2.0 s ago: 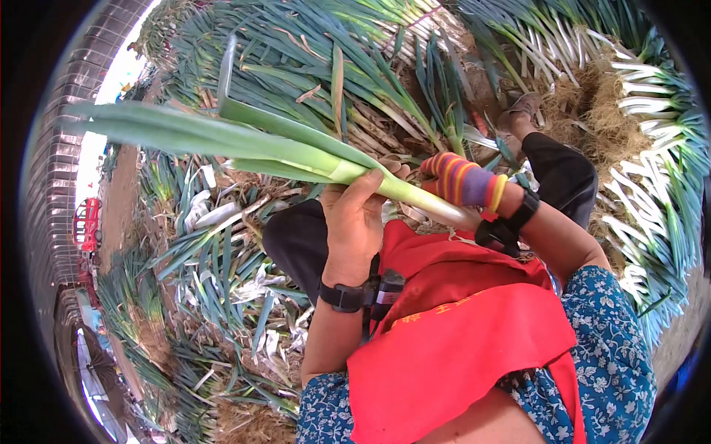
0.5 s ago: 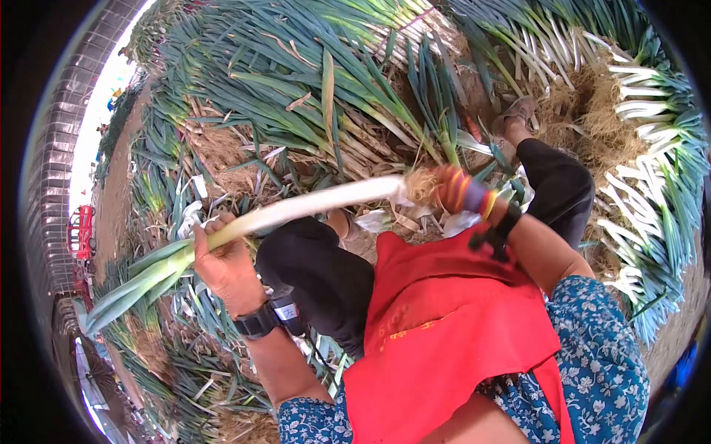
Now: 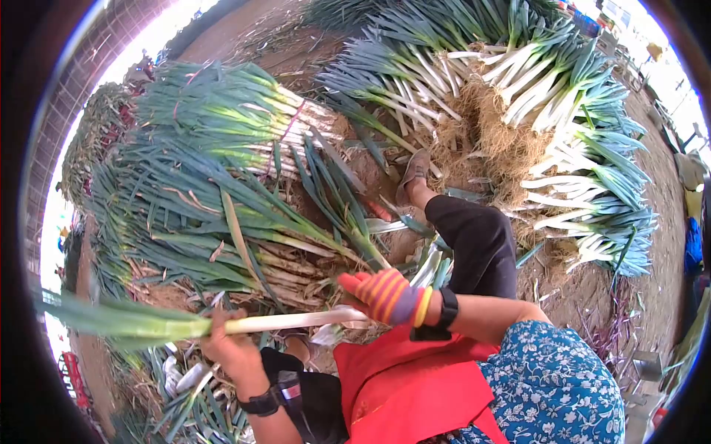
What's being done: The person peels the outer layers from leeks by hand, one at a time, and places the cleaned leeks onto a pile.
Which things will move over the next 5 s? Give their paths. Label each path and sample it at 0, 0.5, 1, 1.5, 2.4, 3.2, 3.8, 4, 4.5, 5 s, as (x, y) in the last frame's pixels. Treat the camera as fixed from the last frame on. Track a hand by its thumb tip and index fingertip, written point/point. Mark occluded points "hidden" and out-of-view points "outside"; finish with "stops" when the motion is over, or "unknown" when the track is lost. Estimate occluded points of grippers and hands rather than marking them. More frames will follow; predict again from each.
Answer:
leek with thick white stalk: (228, 326) (408, 78) hidden hidden hidden hidden hidden hidden hidden hidden
thick leek with broad leaves: (357, 231) (357, 231) (355, 239) (256, 256) (211, 346) hidden hidden hidden hidden hidden
long slender leek: (314, 234) (314, 234) (314, 234) (314, 234) (314, 234) (323, 240) (252, 293) (253, 298) (242, 310) (220, 332)
left hand: (215, 310)/(214, 311) (305, 216)/(308, 213) (295, 250)/(298, 251) (250, 267)/(249, 259) (183, 356)/(187, 350) (255, 301)/(261, 298) (247, 292)/(247, 289) (237, 302)/(239, 300) (222, 320)/(222, 314) (191, 345)/(193, 342)
right hand: (355, 300)/(348, 276) (421, 133)/(429, 124) (373, 275)/(382, 265) (308, 299)/(308, 278) (307, 335)/(307, 319) (352, 277)/(358, 274) (316, 325)/(314, 312) (267, 319)/(267, 308) (243, 322)/(240, 310) (380, 275)/(378, 263)

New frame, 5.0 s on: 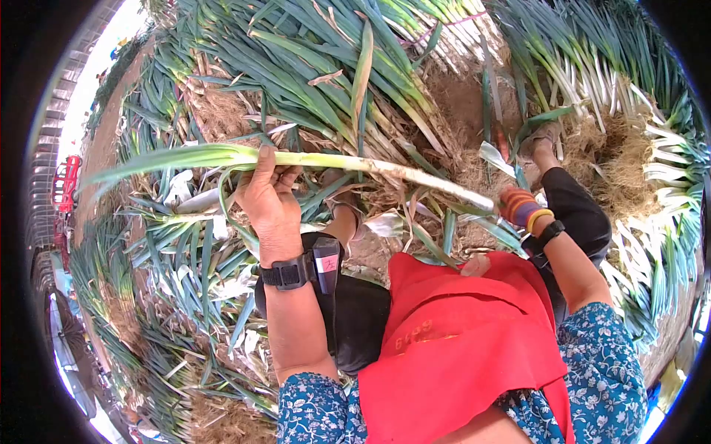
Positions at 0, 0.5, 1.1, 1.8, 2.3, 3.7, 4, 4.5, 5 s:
long slender leek: (294, 159) (297, 173) (113, 253) (303, 164) (377, 141) (329, 158) (336, 166) (329, 170) (334, 166)
left hand: (269, 149)/(269, 149) (290, 175)/(279, 173) unknown
right hand: (496, 203)/(499, 191) (440, 277)/(428, 255) (386, 440)/(367, 441) (502, 222)/(515, 162) (428, 169)/(416, 147) (402, 169)/(399, 155) (404, 200)/(403, 191) (473, 241)/(461, 222) (455, 234)/(457, 225)

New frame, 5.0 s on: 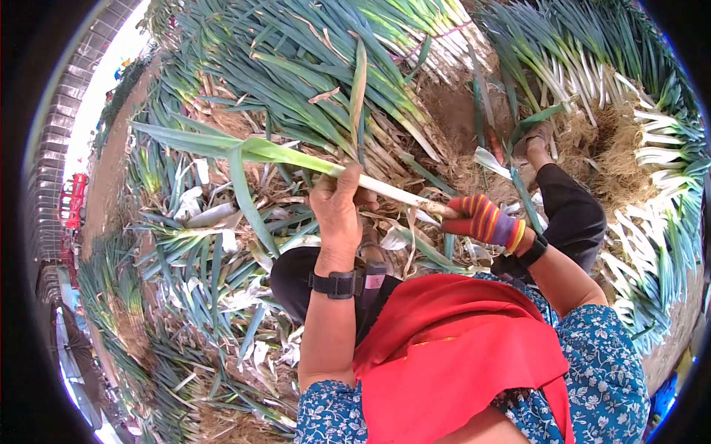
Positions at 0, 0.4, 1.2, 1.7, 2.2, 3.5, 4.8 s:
long slender leek: (333, 170) (349, 160) (335, 179) (350, 179) (342, 182) (335, 267) (339, 246)
left hand: (351, 166)/(358, 175) (386, 198)/(393, 179) (388, 207)/(390, 189) (385, 215)/(384, 199) (465, 248)/(458, 218) (414, 244)/(415, 228) (299, 251)/(320, 238)
right hand: (448, 227)/(449, 218) (475, 255)/(471, 254) (472, 242)/(475, 231) (475, 253)/(473, 234) (488, 244)/(493, 220) (539, 193)/(543, 171) (533, 195)/(536, 176)

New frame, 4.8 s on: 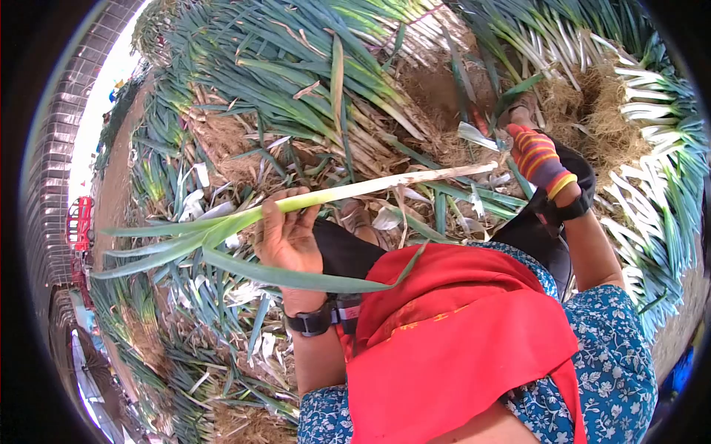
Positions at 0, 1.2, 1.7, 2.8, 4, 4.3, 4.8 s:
long slender leek: (300, 201) (320, 231) (305, 206) (285, 197) (335, 133) (346, 173) (345, 194)
left hand: (264, 206)/(284, 196) (349, 214)/(346, 209) (320, 196)/(322, 188) (263, 208)/(273, 196) (358, 175)/(362, 170) (349, 160)/(349, 162) (357, 188)/(366, 179)
right hand: (503, 151)/(503, 131) (443, 162)/(442, 154) (446, 168)/(441, 140) (427, 216)/(417, 194) (441, 166)/(436, 141) (410, 198)/(405, 156) (398, 196)/(396, 182)

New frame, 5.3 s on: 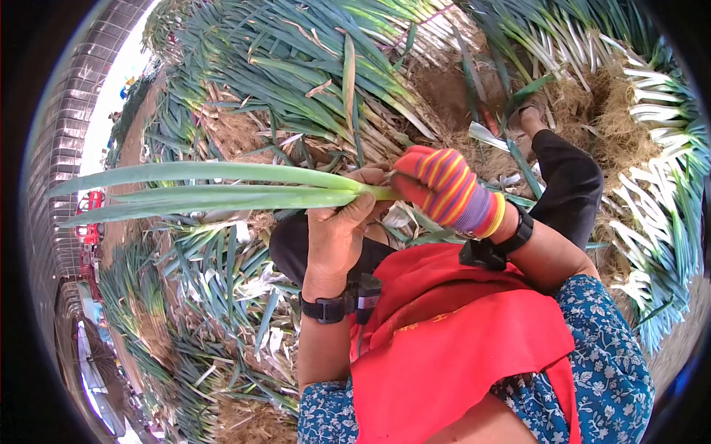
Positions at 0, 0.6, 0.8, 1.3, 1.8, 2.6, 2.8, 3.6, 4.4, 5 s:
long slender leek: (350, 192) (258, 213) (247, 215) (281, 203) (265, 216) (359, 101) outside hidden hidden hidden
large leek with fanned leaves: hidden hidden hidden hidden hidden hidden hidden (381, 74) (355, 93) (299, 110)
left hand: (366, 192)/(374, 173) (192, 235)/(206, 220) (185, 241)/(200, 227) (278, 201)/(291, 195) (232, 219)/(243, 212) (421, 104)/(418, 101) (433, 68)/(435, 69) (377, 84)/(382, 90) (352, 95)/(351, 88) (292, 109)/(280, 101)
right hand: (401, 184)/(402, 170) (537, 146)/(540, 139) (538, 133)/(542, 123) (390, 195)/(377, 171) (503, 149)/(500, 140) (459, 161)/(460, 146) (542, 90)/(546, 84) (412, 127)/(411, 121) (380, 116)/(384, 87) (486, 183)/(486, 161)

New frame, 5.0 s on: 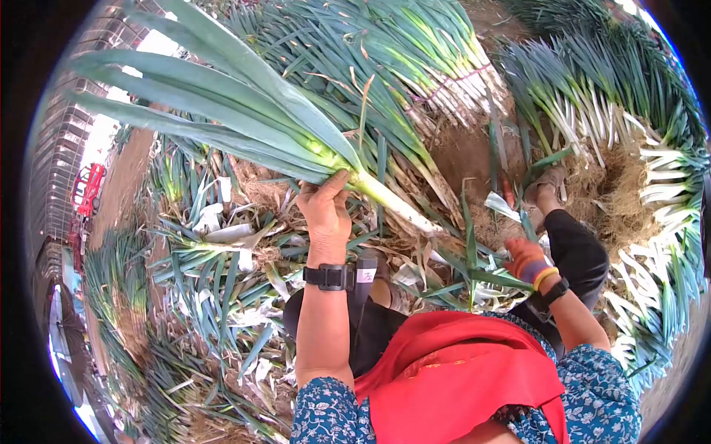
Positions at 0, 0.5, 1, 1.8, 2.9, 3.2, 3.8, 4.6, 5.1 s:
large leek with fanned leaves: (350, 174) (402, 157) (391, 156) (375, 186) (341, 206) (345, 211) (330, 222) (305, 215) (314, 208)
left hand: (344, 173)/(330, 159) (389, 142)/(376, 135) (440, 199)/(438, 191) (380, 172)/(386, 161) (307, 177)/(312, 175) (345, 186)/(343, 194) (352, 206)/(350, 217) (310, 201)/(302, 198) (318, 192)/(301, 192)
right hand: (504, 261)/(507, 241) (450, 240)/(459, 224) (465, 225)/(479, 206) (412, 216)/(420, 187) (447, 263)/(431, 217) (432, 253)/(422, 238) (514, 259)/(516, 256) (402, 263)/(402, 252) (475, 226)/(475, 206)

